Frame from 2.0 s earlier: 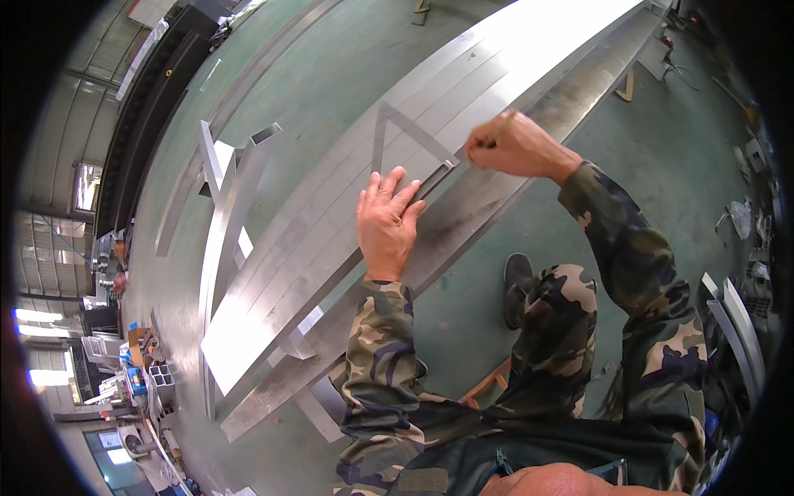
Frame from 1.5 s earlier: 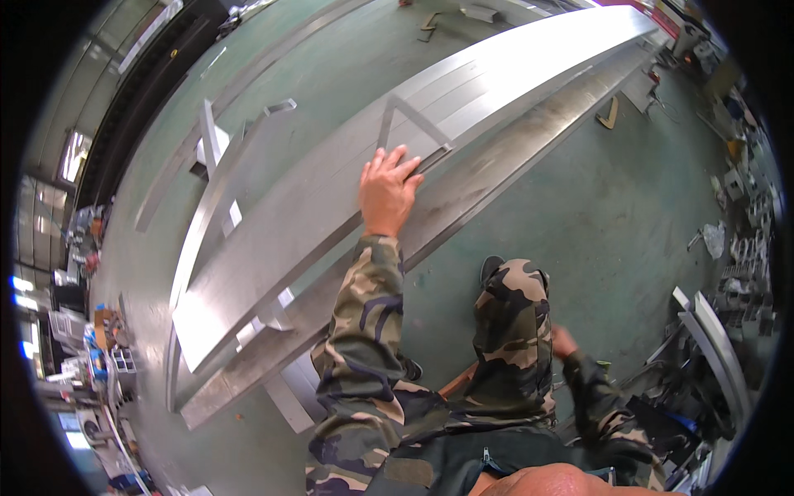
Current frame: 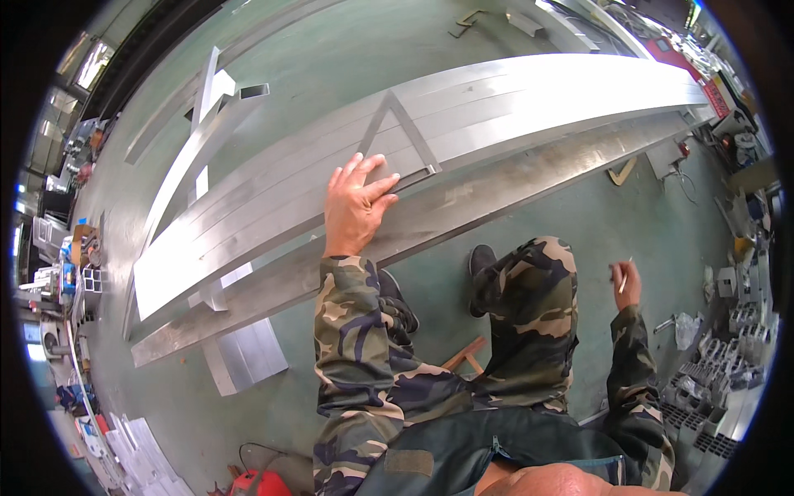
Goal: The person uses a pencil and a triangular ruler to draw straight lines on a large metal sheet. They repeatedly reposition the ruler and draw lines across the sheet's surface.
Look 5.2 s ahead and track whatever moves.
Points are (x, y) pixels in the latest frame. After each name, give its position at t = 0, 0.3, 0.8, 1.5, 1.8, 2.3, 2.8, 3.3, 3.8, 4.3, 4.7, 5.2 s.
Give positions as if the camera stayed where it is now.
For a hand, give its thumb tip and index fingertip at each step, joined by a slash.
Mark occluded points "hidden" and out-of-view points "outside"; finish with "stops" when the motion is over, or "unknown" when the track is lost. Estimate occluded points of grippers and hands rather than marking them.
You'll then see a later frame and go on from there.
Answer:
metal triangular ruler: (392, 149) (405, 147) (398, 145) (399, 144) (400, 145) (402, 144) (411, 148) (411, 148) (407, 147) (405, 145) (406, 144) (430, 134)
wooden pencil: (624, 279) (561, 199) (470, 152) (471, 153) (471, 151) (474, 149) (462, 87) (451, 85) (476, 120) (524, 153) (520, 126) (500, 143)
left hand: (390, 202)/(393, 180) (406, 202)/(407, 180) (395, 209)/(398, 186) (391, 210)/(397, 186) (399, 207)/(400, 186) (399, 207)/(399, 183) (402, 207)/(396, 182) (405, 206)/(399, 183) (404, 204)/(400, 181) (400, 204)/(397, 180) (399, 206)/(404, 183) (422, 195)/(426, 171)
right hand: (607, 268)/(607, 268) (531, 187)/(540, 145) (447, 190)/(447, 137) (446, 192)/(446, 139) (448, 192)/(446, 137) (449, 183)/(447, 128) (434, 84)/(429, 85) (430, 83)/(427, 83) (454, 117)/(450, 119) (492, 143)/(484, 145) (496, 124)/(494, 99) (475, 175)/(475, 116)

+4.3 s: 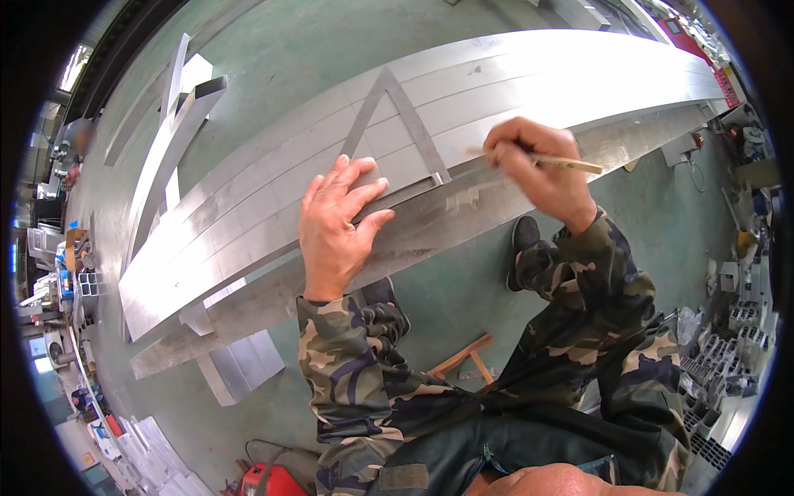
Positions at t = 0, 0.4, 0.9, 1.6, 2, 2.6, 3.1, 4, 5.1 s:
metal triangular ruler: (391, 141) (391, 140) (421, 128) (416, 128) (412, 129) (422, 128) (415, 130) (417, 131) (449, 115)
wooden pencil: (541, 159) (533, 120) (507, 140) (500, 140) (521, 114) (464, 61) (473, 75) (563, 129) (533, 133)
left hand: (387, 214)/(382, 186) (385, 215)/(390, 190) (412, 203)/(418, 174) (404, 205)/(412, 175) (406, 205)/(409, 179) (416, 203)/(415, 179) (416, 203)/(414, 180) (409, 204)/(414, 179) (437, 189)/(447, 160)
right hand: (501, 144)/(490, 146) (504, 117)/(502, 86) (476, 178)/(477, 107) (469, 183)/(470, 108) (488, 118)/(482, 75) (438, 55)/(434, 53) (452, 73)/(445, 72) (527, 130)/(533, 92) (498, 169)/(510, 99)

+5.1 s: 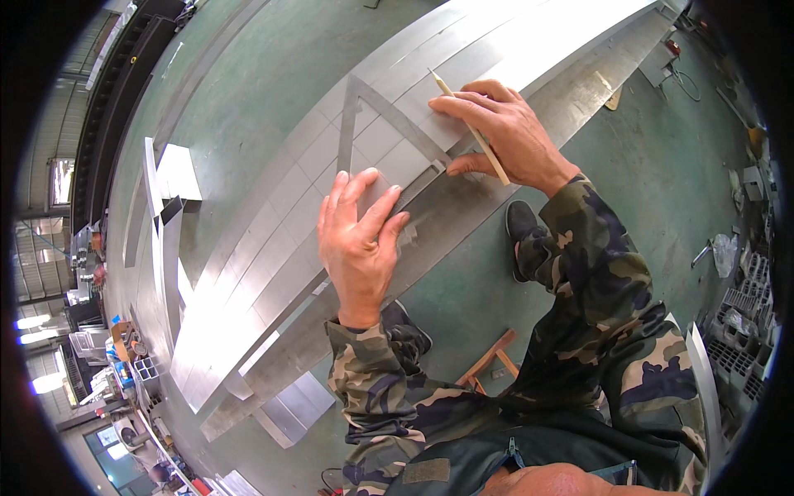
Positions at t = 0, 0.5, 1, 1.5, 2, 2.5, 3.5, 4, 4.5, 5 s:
metal triangular ruler: (381, 145) (380, 145) (380, 147) (382, 144) (378, 146) (392, 130) (399, 131) (398, 133) (395, 133) (401, 128)
wooden pencil: (471, 126) (452, 71) (403, 52) (459, 84) (546, 110) (500, 113) (493, 125) (422, 34) (416, 41) (534, 117)
left hand: (398, 218)/(395, 190) (399, 218)/(391, 194) (406, 217)/(399, 195) (408, 214)/(401, 189) (403, 216)/(397, 190) (411, 206)/(409, 176) (413, 205)/(410, 177) (418, 204)/(413, 177) (419, 204)/(412, 179) (424, 198)/(416, 171)
right hand: (449, 177)/(434, 102) (412, 76)/(404, 69) (371, 60)/(370, 60) (428, 90)/(422, 93) (497, 100)/(482, 89) (473, 163)/(466, 84) (466, 153)/(457, 91) (393, 40)/(389, 40) (387, 50)/(384, 50) (509, 125)/(502, 128)

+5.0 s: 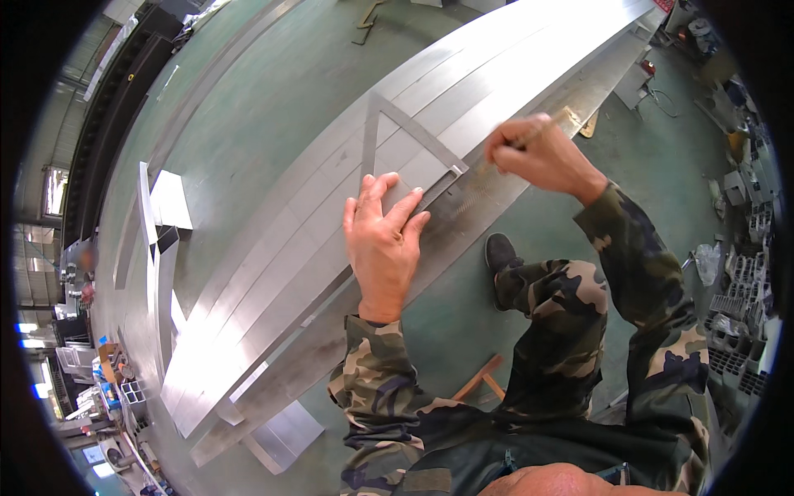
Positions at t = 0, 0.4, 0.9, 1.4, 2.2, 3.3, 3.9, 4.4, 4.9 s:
metal triangular ruler: (403, 154) (397, 152) (399, 160) (404, 165) (396, 180) (418, 141) stops
wooden pencil: (517, 141) (582, 297) hidden hidden hidden (520, 101) (465, 116) stops
small wooden stool: (480, 378) (480, 378) (475, 388) (522, 355) (549, 308) (555, 295) stops
left hand: (424, 216)/(417, 192) (421, 213)/(414, 189) (420, 233)/(417, 203) (416, 230)/(412, 200) (419, 251)/(411, 221) (430, 201)/(423, 178) (429, 208)/(422, 179) stops
right hand: (497, 149)/(491, 152) (579, 284)/(573, 287) (540, 350)/(538, 353) (560, 295)/(559, 299) (593, 260)/(593, 262) (506, 139)/(484, 93) (473, 166)/(441, 113) stops

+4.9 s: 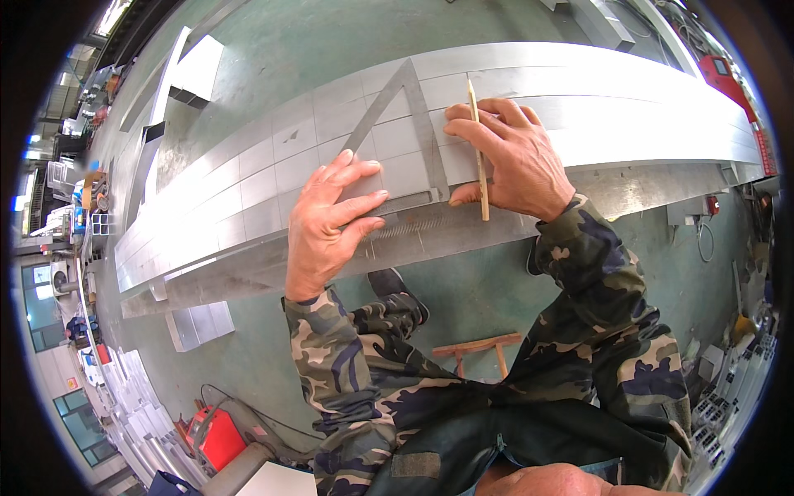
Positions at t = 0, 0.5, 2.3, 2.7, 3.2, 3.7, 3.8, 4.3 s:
metal triangular ruler: (398, 149) (399, 149) (402, 149) (405, 151) (397, 153) (422, 136) stops
wooden pencil: (479, 148) (479, 147) (492, 103) (523, 180) (576, 122) (515, 135) (515, 136) (505, 137)
left hand: (375, 226)/(384, 194) (379, 222)/(385, 194) (391, 208)/(392, 190) (393, 208)/(393, 185) (383, 217)/(385, 192) (409, 215)/(417, 187) (411, 213)/(419, 185) (401, 214)/(412, 185)
right hand: (449, 206)/(449, 128) (450, 207)/(450, 127) (462, 98)/(457, 97) (488, 169)/(482, 168) (538, 105)/(528, 79) (487, 205)/(484, 97) (485, 205)/(481, 96) (477, 202)/(476, 98)

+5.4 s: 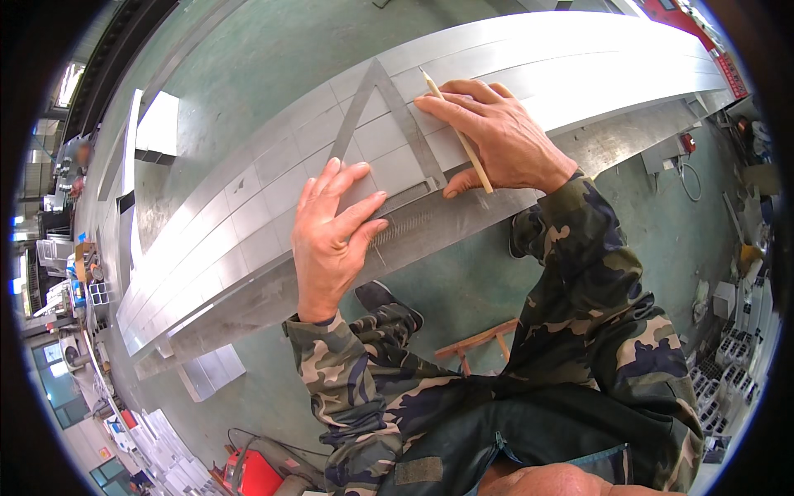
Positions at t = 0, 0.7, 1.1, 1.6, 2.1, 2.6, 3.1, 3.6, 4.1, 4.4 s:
metal triangular ruler: (382, 145) (377, 144) (383, 147) (383, 148) (384, 149) (386, 149) (387, 148) (389, 147) (405, 132) (409, 128)
wooden pencil: (458, 130) (457, 126) (446, 62) (431, 64) (431, 69) (465, 97) (517, 170) (551, 93) (507, 123) (498, 126)
right hand: (445, 201)/(419, 102) (445, 188)/(422, 95) (416, 58)/(407, 49) (408, 62)/(406, 59) (408, 66)/(407, 64) (438, 96)/(432, 94) (486, 169)/(479, 165) (511, 78)/(498, 62) (484, 186)/(464, 97) (479, 188)/(457, 101)

